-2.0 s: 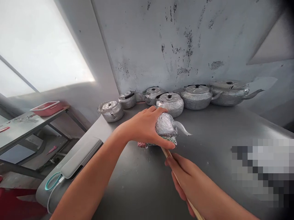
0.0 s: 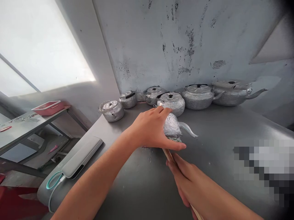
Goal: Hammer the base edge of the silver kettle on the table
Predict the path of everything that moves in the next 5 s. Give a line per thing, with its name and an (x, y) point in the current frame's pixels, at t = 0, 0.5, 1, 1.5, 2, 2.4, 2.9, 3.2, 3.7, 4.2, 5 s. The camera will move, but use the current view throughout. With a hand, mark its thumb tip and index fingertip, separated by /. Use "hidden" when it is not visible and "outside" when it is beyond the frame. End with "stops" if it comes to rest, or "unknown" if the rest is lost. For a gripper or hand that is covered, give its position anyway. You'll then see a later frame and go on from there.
wooden-handled hammer: (178, 177) (177, 175) (177, 176) (179, 175) (181, 176) (181, 174) (180, 176) (176, 176) (177, 176) (184, 176) (185, 174)
right hand: (169, 160)/(165, 170) (168, 157)/(164, 163) (167, 157)/(162, 162) (168, 156)/(163, 161) (170, 155)/(166, 165) (169, 157)/(165, 168) (168, 157)/(163, 164) (168, 158)/(163, 162) (168, 156)/(163, 163) (169, 154)/(165, 164) (170, 150)/(169, 165)

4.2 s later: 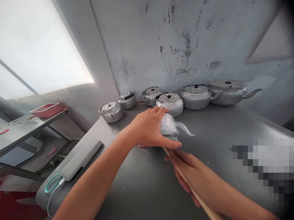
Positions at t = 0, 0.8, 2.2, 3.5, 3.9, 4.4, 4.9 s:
wooden-handled hammer: (184, 176) (184, 174) (176, 172) (174, 170) (176, 172) (174, 174) (176, 172)
left hand: (183, 146)/(171, 114) (181, 144)/(171, 112) (181, 137)/(169, 110) (180, 135)/(170, 110) (182, 138)/(171, 111) (183, 140)/(173, 111) (184, 141)/(173, 112)
right hand: (169, 154)/(164, 165) (170, 150)/(169, 165) (171, 161)/(168, 176) (167, 159)/(164, 171) (166, 159)/(163, 171) (165, 161)/(165, 174) (166, 161)/(169, 175)

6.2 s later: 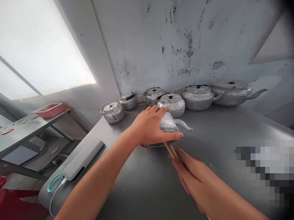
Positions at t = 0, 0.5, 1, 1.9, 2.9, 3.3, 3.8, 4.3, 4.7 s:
silver kettle with cord-wrapped handle: (161, 128) (161, 127) (160, 127) (162, 128) (162, 128) (162, 128) (148, 123) (155, 136) (155, 138)
wooden-handled hammer: (181, 168) (187, 163) (179, 165) (182, 166) (184, 166) (185, 165) (183, 151) (210, 130) (209, 126)
left hand: (182, 135)/(169, 110) (184, 131)/(166, 109) (183, 130)/(165, 109) (186, 134)/(168, 110) (186, 135)/(168, 110) (186, 135)/(168, 111) (152, 106)/(150, 107) (149, 109)/(146, 117) (169, 133)/(161, 141)
right hand: (174, 157)/(173, 172) (179, 152)/(178, 167) (174, 156)/(176, 172) (174, 157)/(179, 174) (171, 161)/(176, 169) (171, 160)/(177, 170) (175, 154)/(184, 165) (197, 123)/(202, 133) (192, 125)/(194, 125)

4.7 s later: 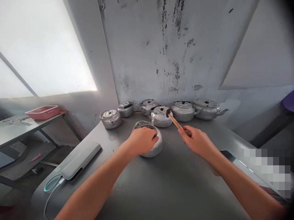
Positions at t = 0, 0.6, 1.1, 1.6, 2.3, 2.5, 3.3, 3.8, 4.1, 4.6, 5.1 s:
silver kettle with cord-wrapped handle: (148, 141) (153, 140) (153, 141) (152, 142) (150, 141) (151, 141) (152, 145) (155, 148) (157, 149) (159, 151) (161, 148)
wooden-handled hammer: (188, 134) (181, 127) (182, 140) (181, 140) (182, 141) (182, 142) (182, 142) (183, 145) (183, 145) (183, 145) (186, 147)
left hand: (159, 137)/(152, 144) (161, 137)/(151, 140) (161, 135)/(147, 137) (159, 139)/(145, 139) (140, 124)/(141, 123) (141, 124)/(144, 126) (140, 127)/(141, 134) (144, 125)/(140, 137) (149, 125)/(142, 140) (153, 127)/(143, 141) (162, 148)/(155, 123)
right hand: (176, 133)/(178, 133) (171, 129)/(173, 124) (168, 132)/(169, 132) (167, 132)/(168, 135) (169, 132)/(169, 134) (167, 133)/(167, 134) (167, 131)/(171, 136) (168, 133)/(172, 138) (168, 132)/(171, 138) (167, 133)/(172, 138) (170, 134)/(170, 137)

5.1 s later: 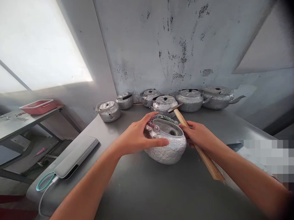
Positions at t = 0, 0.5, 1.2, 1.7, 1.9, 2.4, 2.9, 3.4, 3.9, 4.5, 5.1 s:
silver kettle with cord-wrapped handle: (165, 141) (163, 140) (164, 141) (163, 140) (163, 140) (161, 140) (160, 138) (159, 138) (160, 139) (162, 141) (153, 132)
wooden-handled hammer: (194, 139) (194, 139) (192, 139) (192, 140) (192, 140) (193, 140) (194, 138) (193, 137) (193, 137) (193, 137) (197, 129)
left hand: (169, 142)/(159, 113) (162, 132)/(159, 117) (162, 126)/(157, 127) (158, 121)/(155, 126) (157, 121)/(155, 126) (152, 120)/(153, 124) (145, 118)/(150, 122) (147, 118)/(150, 121) (161, 143)/(157, 115) (164, 159)/(166, 126) (141, 126)/(144, 121)
right hand: (175, 126)/(175, 128) (175, 126)/(175, 125) (175, 125)/(175, 129) (174, 127)/(174, 128) (173, 128)/(173, 128) (174, 125)/(174, 127) (177, 122)/(177, 127) (177, 122)/(177, 127) (177, 123)/(178, 128) (176, 125)/(181, 129) (182, 117)/(179, 121)

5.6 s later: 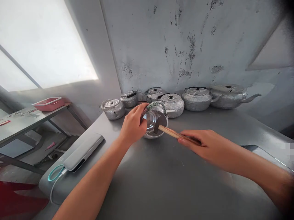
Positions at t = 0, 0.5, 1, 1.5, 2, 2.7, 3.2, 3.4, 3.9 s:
silver kettle with cord-wrapped handle: (153, 121) (161, 129) (161, 129) (162, 130) (161, 130) (161, 129) (161, 129) (161, 129) (163, 130)
wooden-handled hammer: (189, 140) (183, 159) (176, 171) (176, 171) (177, 170) (177, 168) (178, 168) stops
left hand: (143, 119)/(150, 105) (165, 140)/(163, 118) (172, 139)/(169, 116) (173, 140)/(169, 115) (174, 135)/(167, 114) (172, 132)/(165, 113) (173, 131)/(166, 113) (172, 132)/(167, 112) (177, 132)/(177, 116)
right hand: (177, 139)/(187, 151) (169, 148)/(165, 153) (172, 163)/(171, 176) (172, 162)/(172, 178) (172, 163)/(172, 176) (172, 162)/(171, 173) (172, 162)/(170, 172) (172, 162)/(171, 174) (174, 158)/(173, 172)

